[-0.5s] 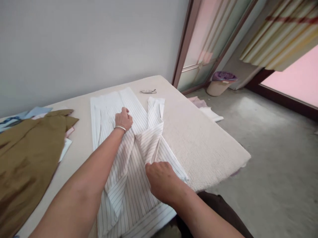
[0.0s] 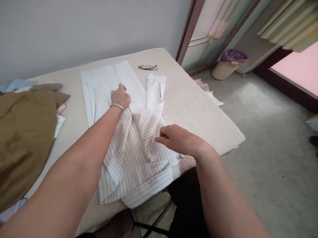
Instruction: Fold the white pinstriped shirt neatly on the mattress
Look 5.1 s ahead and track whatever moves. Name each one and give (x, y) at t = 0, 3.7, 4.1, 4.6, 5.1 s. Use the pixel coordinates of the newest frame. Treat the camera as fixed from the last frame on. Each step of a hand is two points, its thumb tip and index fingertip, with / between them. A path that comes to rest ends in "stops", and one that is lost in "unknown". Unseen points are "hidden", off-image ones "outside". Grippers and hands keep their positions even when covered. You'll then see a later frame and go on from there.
left hand: (125, 95)/(125, 89) (116, 74)/(115, 71) (114, 99)/(110, 98) (115, 100)/(111, 100) (113, 101)/(109, 98)
right hand: (157, 139)/(165, 144) (151, 169)/(152, 150) (157, 151)/(155, 147) (168, 127)/(169, 131) (157, 138)/(154, 132)

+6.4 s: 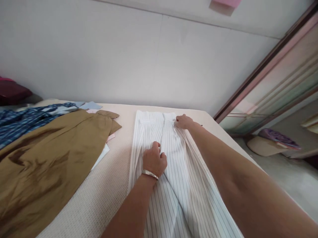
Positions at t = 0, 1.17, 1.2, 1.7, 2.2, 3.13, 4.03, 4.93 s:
white pinstriped shirt: (171, 178) (173, 178) (173, 178) (172, 178) (172, 176) (175, 193) (184, 209) (183, 207)
left hand: (161, 153)/(160, 148) (170, 158)/(169, 146) (170, 158)/(168, 146) (170, 158)/(168, 146) (169, 158)/(167, 145) (170, 158)/(167, 148) outside outside
right hand: (176, 124)/(177, 121) (164, 134)/(169, 126) (163, 135)/(168, 127) (162, 133)/(166, 127) (163, 140)/(162, 134) (227, 211)/(222, 220) outside outside

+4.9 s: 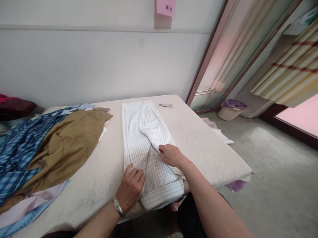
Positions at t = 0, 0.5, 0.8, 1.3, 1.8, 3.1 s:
white pinstriped shirt: (148, 140) (147, 142) (148, 141) (148, 141) (147, 144) (143, 145)
left hand: (140, 179)/(143, 181) (145, 181)/(145, 178) (123, 158)/(122, 163) (130, 176)/(126, 179) (134, 176)/(128, 170) (127, 168)/(129, 168)
right hand: (163, 153)/(161, 155) (165, 144)/(168, 151) (171, 140)/(171, 147) (169, 148)/(175, 149) (149, 150)/(153, 154) (132, 138)/(132, 134)

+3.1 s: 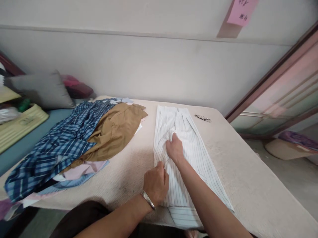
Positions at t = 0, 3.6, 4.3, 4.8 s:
right hand: (169, 142)/(169, 138) (165, 110)/(166, 108) (163, 111)/(169, 110) (160, 113)/(162, 110)

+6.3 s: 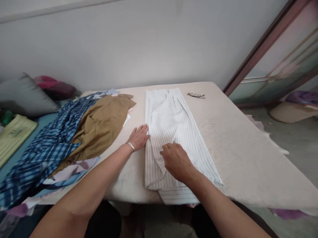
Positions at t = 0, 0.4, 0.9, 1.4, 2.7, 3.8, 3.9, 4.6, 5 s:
white pinstriped shirt: (174, 134) (176, 134) (178, 140) (178, 140) (177, 138) (175, 138) (175, 138) (176, 138) (177, 138)
left hand: (149, 135)/(149, 127) (142, 169)/(149, 156) (137, 198)/(151, 184) (154, 189)/(153, 191) (175, 128)/(174, 129) (152, 121)/(153, 126) (152, 121)/(153, 126) (159, 120)/(159, 126) (179, 135)/(177, 128)
right hand: (163, 150)/(163, 154) (172, 149)/(168, 152) (197, 128)/(193, 131) (237, 123)/(227, 125) (197, 140)/(197, 144) (172, 142)/(170, 132) (172, 141)/(171, 132) (170, 142)/(169, 134) (192, 143)/(192, 144)

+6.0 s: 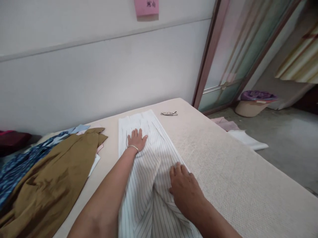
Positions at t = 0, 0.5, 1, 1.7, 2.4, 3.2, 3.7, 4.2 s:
white pinstriped shirt: (152, 169) (149, 164) (149, 161) (154, 156) (147, 159) (150, 160) stops
left hand: (146, 135)/(140, 130) (150, 145)/(147, 136) (144, 129)/(145, 130) (119, 127)/(121, 127) (121, 128)/(119, 131) (124, 132)/(120, 130) (124, 137)/(121, 133) (126, 138)/(124, 135)
right hand: (176, 187)/(172, 169) (178, 184)/(169, 172) (165, 158)/(164, 157) (144, 116)/(143, 113) (153, 131)/(153, 130) (151, 120)/(156, 119) (154, 126)/(156, 121) (156, 124)/(158, 119)

